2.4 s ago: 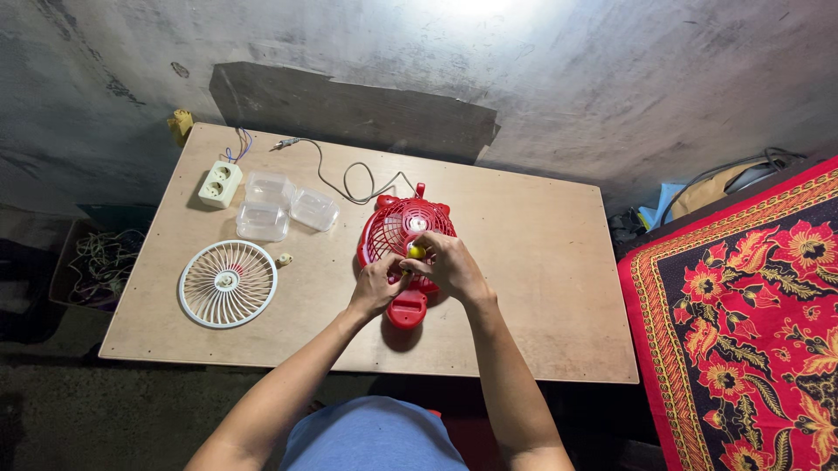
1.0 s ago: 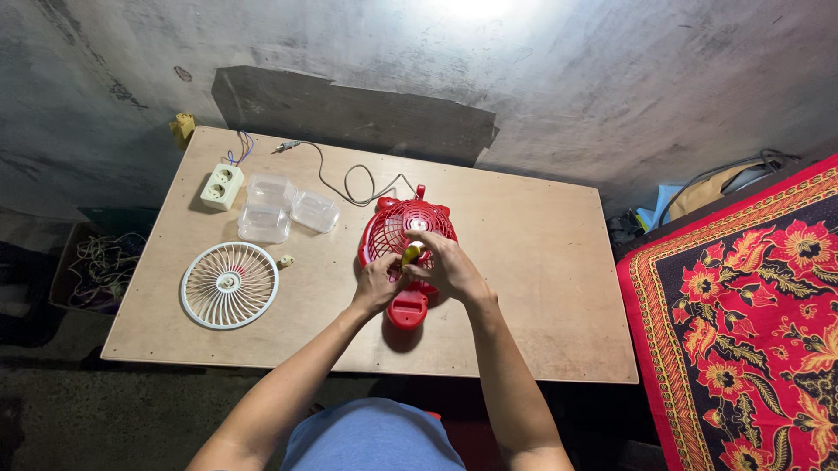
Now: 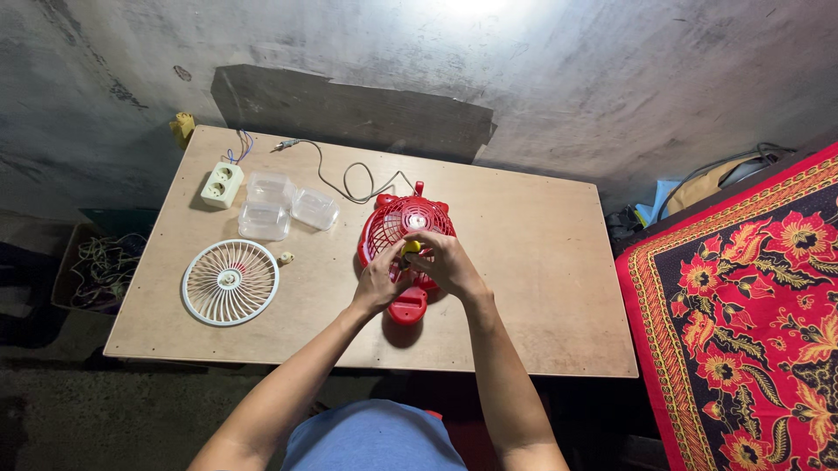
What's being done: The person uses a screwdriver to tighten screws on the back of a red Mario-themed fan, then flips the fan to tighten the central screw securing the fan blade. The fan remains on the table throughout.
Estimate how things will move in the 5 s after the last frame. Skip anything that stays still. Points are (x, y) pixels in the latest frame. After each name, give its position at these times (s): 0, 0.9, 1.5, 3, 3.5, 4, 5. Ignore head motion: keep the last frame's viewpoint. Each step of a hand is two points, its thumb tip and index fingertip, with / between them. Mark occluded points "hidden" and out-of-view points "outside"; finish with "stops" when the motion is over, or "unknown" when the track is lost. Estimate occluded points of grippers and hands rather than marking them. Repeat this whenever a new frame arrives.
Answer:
left hand: (416, 276)/(405, 239) (419, 269)/(403, 262) (420, 277)/(405, 249) (414, 269)/(401, 262) (421, 276)/(402, 244) (413, 272)/(407, 258) (416, 276)/(400, 259)

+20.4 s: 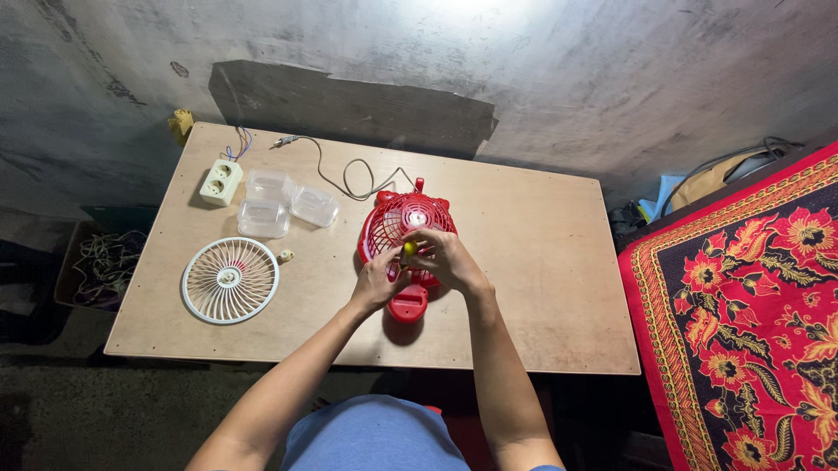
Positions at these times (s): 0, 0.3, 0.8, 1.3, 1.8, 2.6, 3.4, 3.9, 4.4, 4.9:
yellow and black screwdriver: (407, 251) (407, 250) (410, 248) (409, 248) (409, 247) (410, 247) (409, 249) (409, 252) (406, 250) (405, 216)
left hand: (416, 274)/(406, 250) (415, 266)/(398, 257) (413, 273)/(403, 247) (409, 268)/(403, 258) (415, 268)/(399, 254) (420, 272)/(400, 252) (418, 268)/(400, 257) (414, 268)/(405, 253) (412, 263)/(402, 257) (414, 228)/(405, 215)
right hand: (405, 261)/(402, 241) (399, 258)/(407, 237) (402, 258)/(401, 241) (401, 258)/(401, 228) (395, 250)/(416, 240) (398, 250)/(417, 242) (396, 253)/(417, 244) (402, 255)/(398, 242) (425, 229)/(422, 214) (407, 242)/(406, 214)

